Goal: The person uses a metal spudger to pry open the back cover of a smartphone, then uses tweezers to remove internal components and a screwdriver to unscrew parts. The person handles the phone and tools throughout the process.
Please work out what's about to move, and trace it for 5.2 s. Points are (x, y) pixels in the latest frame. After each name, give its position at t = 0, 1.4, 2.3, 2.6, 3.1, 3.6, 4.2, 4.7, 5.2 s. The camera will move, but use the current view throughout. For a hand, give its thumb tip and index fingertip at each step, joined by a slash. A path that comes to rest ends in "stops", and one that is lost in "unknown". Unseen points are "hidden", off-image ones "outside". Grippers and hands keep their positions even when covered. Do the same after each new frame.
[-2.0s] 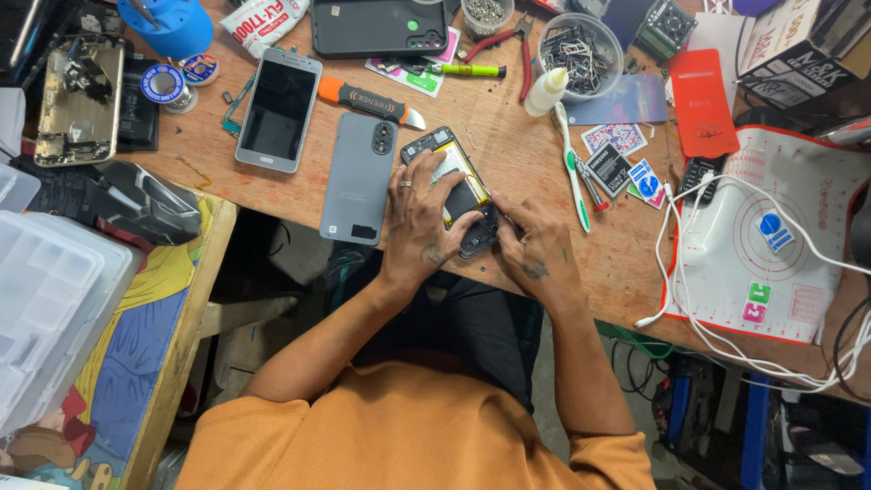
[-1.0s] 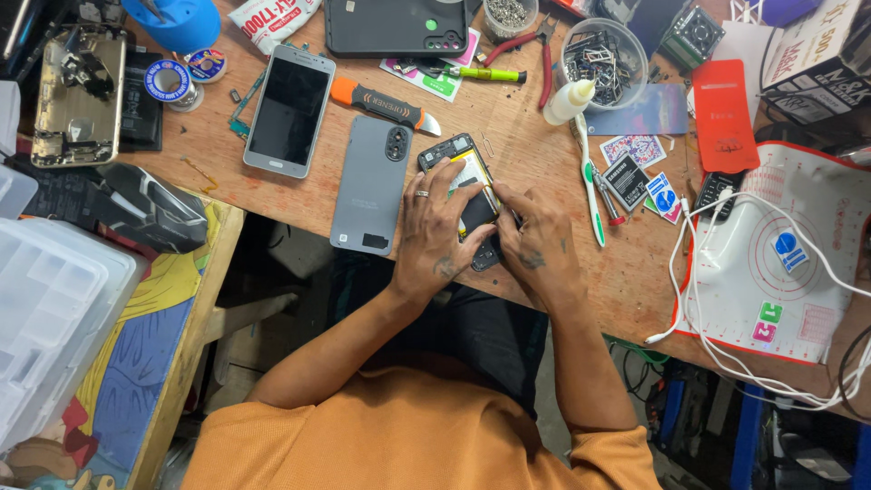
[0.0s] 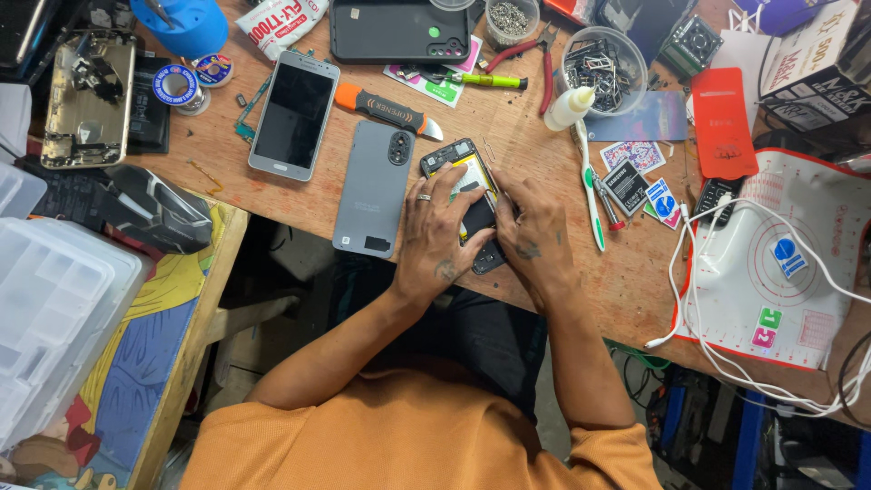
opened black smartphone with exposed battery: (467, 206) (480, 209) (467, 205) (459, 212) (465, 226) stops
thin metal tweezers: (502, 192) (524, 181) (505, 195) (497, 217) (514, 198) (532, 216) (538, 215) (537, 214) (525, 212)
left hand: (492, 237)/(480, 190) (488, 159)/(482, 164) (471, 213)/(453, 178) (470, 218)/(454, 186) (495, 250)/(462, 169) (500, 244)/(473, 172) (497, 243)/(474, 173) (494, 246)/(477, 174) (490, 242)/(476, 171)
right hand: (501, 197)/(495, 170) (523, 195)/(525, 165) (507, 204)/(509, 195) (500, 228)/(501, 217) (516, 216)/(521, 197) (528, 222)/(526, 197) (531, 218)/(523, 189) (528, 220)/(517, 188) (517, 211)/(501, 186)

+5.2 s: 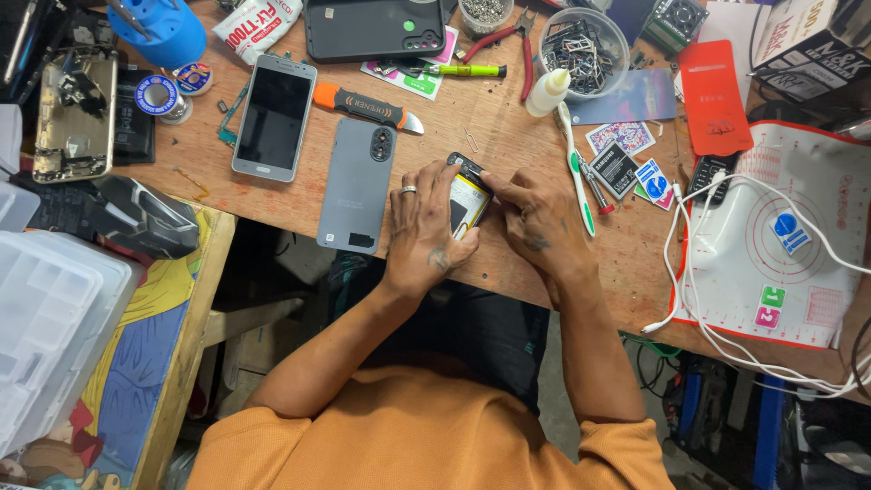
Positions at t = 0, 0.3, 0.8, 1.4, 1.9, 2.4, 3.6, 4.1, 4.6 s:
opened black smartphone with exposed battery: (449, 216) (433, 208) (427, 200) stops
thin metal tweezers: (506, 201) (535, 210) (516, 219) (513, 222) (510, 214) (511, 222) (518, 229) (521, 215) (512, 201)
grey phone back cover: (357, 186) (350, 185) (337, 180) (326, 179) stops
left hand: (474, 234)/(455, 163) (460, 234)/(456, 159) (482, 219)/(464, 151) (476, 220)/(463, 156) (475, 218)/(462, 155) (475, 220)/(463, 154) (484, 199)/(471, 203) (492, 172)/(488, 178) (495, 224)/(478, 189)
right hand: (499, 201)/(481, 177) (521, 202)/(510, 173) (508, 221)/(504, 195) (505, 222)/(496, 196) (498, 215)/(494, 183) (499, 221)/(497, 197) (523, 241)/(515, 217) (524, 230)/(522, 205) (516, 215)/(517, 192)

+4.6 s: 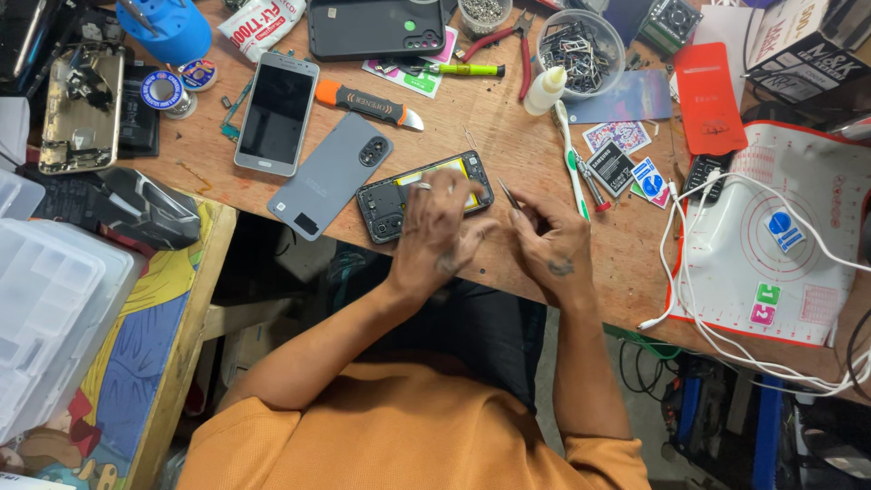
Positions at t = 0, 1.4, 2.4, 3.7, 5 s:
opened black smartphone with exposed battery: (425, 197) (423, 194) (421, 195) (421, 195) (443, 190)
thin metal tweezers: (512, 199) (501, 180) (501, 167) (508, 163) (500, 217)
left hand: (495, 220)/(478, 186) (486, 212)/(463, 149) (472, 141)/(470, 150) (502, 221)/(492, 211) (486, 246)/(454, 173)
right hand: (516, 213)/(517, 190) (488, 179)/(487, 159) (501, 180)/(502, 153) (507, 175)/(509, 151) (502, 230)/(508, 216)

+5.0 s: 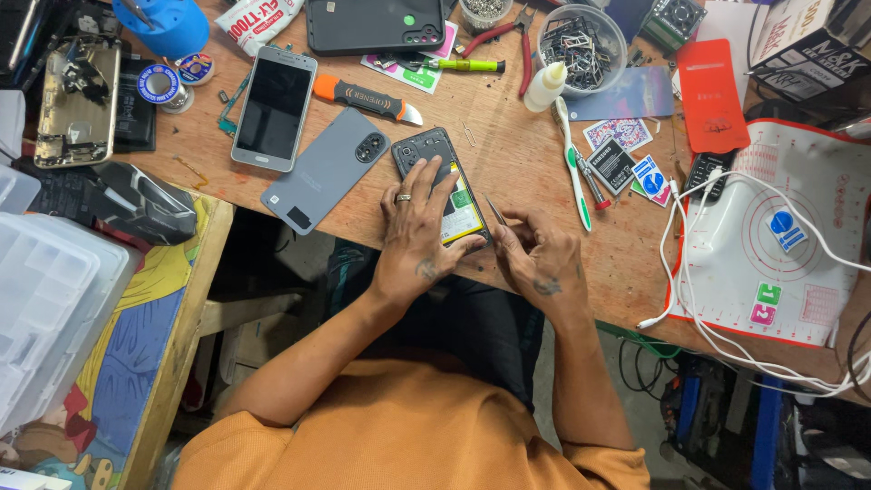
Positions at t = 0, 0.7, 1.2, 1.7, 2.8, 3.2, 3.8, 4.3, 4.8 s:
right hand: (500, 229)/(506, 216) (486, 244)/(485, 210) (485, 239)/(485, 204) (484, 230)/(483, 195) (487, 234)/(483, 204) (483, 229)/(483, 198) (483, 238)/(483, 204) stops

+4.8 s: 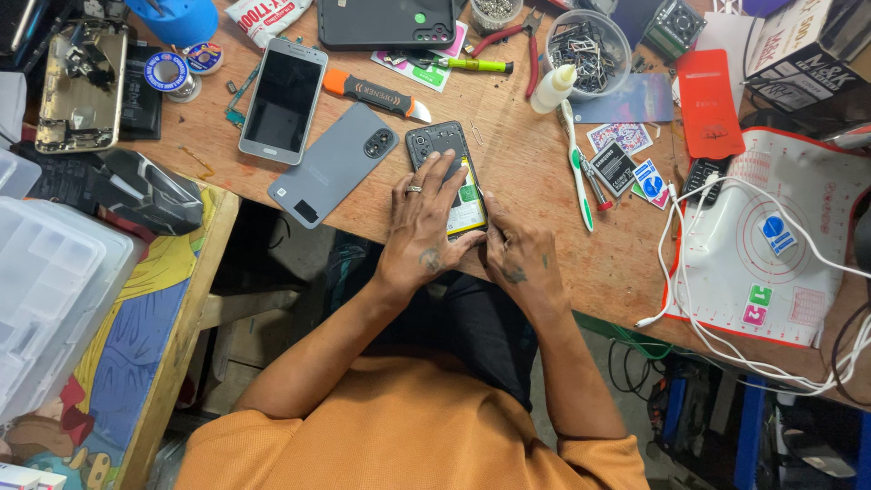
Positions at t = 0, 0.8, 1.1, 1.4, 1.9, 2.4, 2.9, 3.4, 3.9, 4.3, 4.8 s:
right hand: (490, 233)/(491, 197) (491, 228)/(488, 199) (489, 229)/(487, 195) (487, 224)/(487, 195) (492, 224)/(487, 189) (498, 213)/(497, 180) (486, 227)/(486, 195) (483, 220)/(481, 189) (483, 210)/(485, 177) (486, 224)/(488, 192) (485, 218)/(485, 190)

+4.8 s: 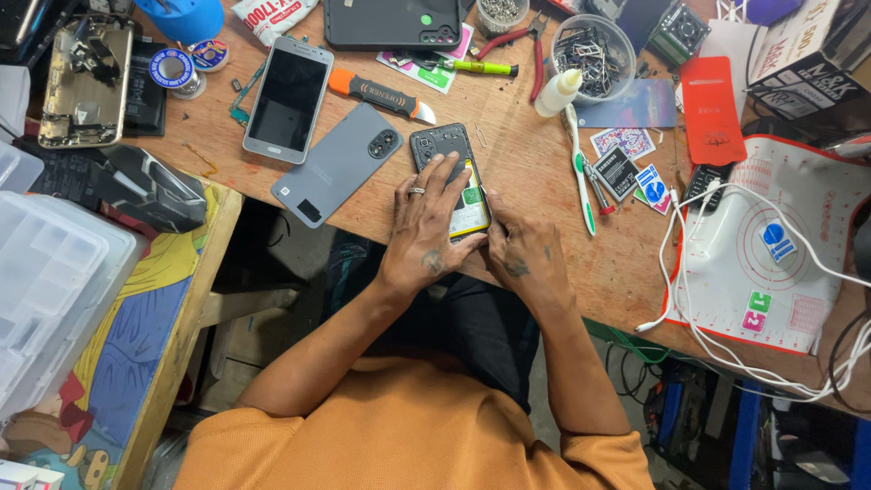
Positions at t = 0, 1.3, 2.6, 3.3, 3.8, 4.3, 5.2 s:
thin metal tweezers: (494, 214) (514, 238) (506, 156) (505, 161) (503, 169) (486, 186) (478, 171)
left hand: (481, 245)/(466, 169) (465, 208)/(456, 212) (468, 217)/(463, 202) (452, 218)/(447, 200) (447, 226)/(432, 236) (474, 207)/(473, 186) (474, 208)/(472, 191)
right hand: (491, 220)/(491, 192) (504, 248)/(495, 223) (498, 164)/(501, 149) (497, 172)/(504, 153) (497, 179)/(502, 152) (483, 189)/(481, 164) (481, 179)/(479, 158)

